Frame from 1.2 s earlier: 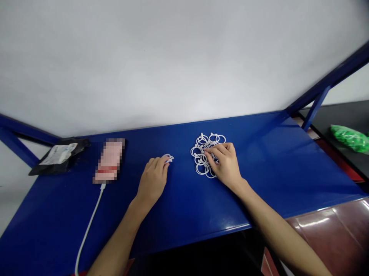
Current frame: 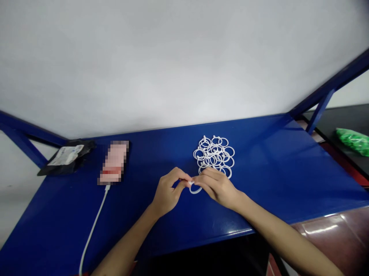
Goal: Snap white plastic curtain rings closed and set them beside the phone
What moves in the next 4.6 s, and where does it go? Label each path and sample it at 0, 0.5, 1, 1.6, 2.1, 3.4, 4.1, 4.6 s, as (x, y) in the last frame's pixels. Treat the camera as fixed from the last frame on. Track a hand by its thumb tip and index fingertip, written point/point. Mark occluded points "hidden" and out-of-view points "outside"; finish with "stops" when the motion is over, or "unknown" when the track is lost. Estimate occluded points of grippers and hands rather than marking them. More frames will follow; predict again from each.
white plastic curtain ring: (195, 187) (226, 155) hidden hidden hidden hidden hidden hidden
left hand: (190, 179)/(191, 182) (172, 165)/(170, 158) (171, 165)/(169, 158) (171, 165)/(169, 158) (172, 166)/(169, 158) (172, 166)/(170, 158) (172, 167)/(170, 158) (168, 165)/(167, 158)
right hand: (198, 184)/(192, 183) (220, 150)/(217, 146) (190, 194)/(187, 176) (180, 226)/(173, 201) (180, 222)/(174, 202) (180, 217)/(174, 201) stops

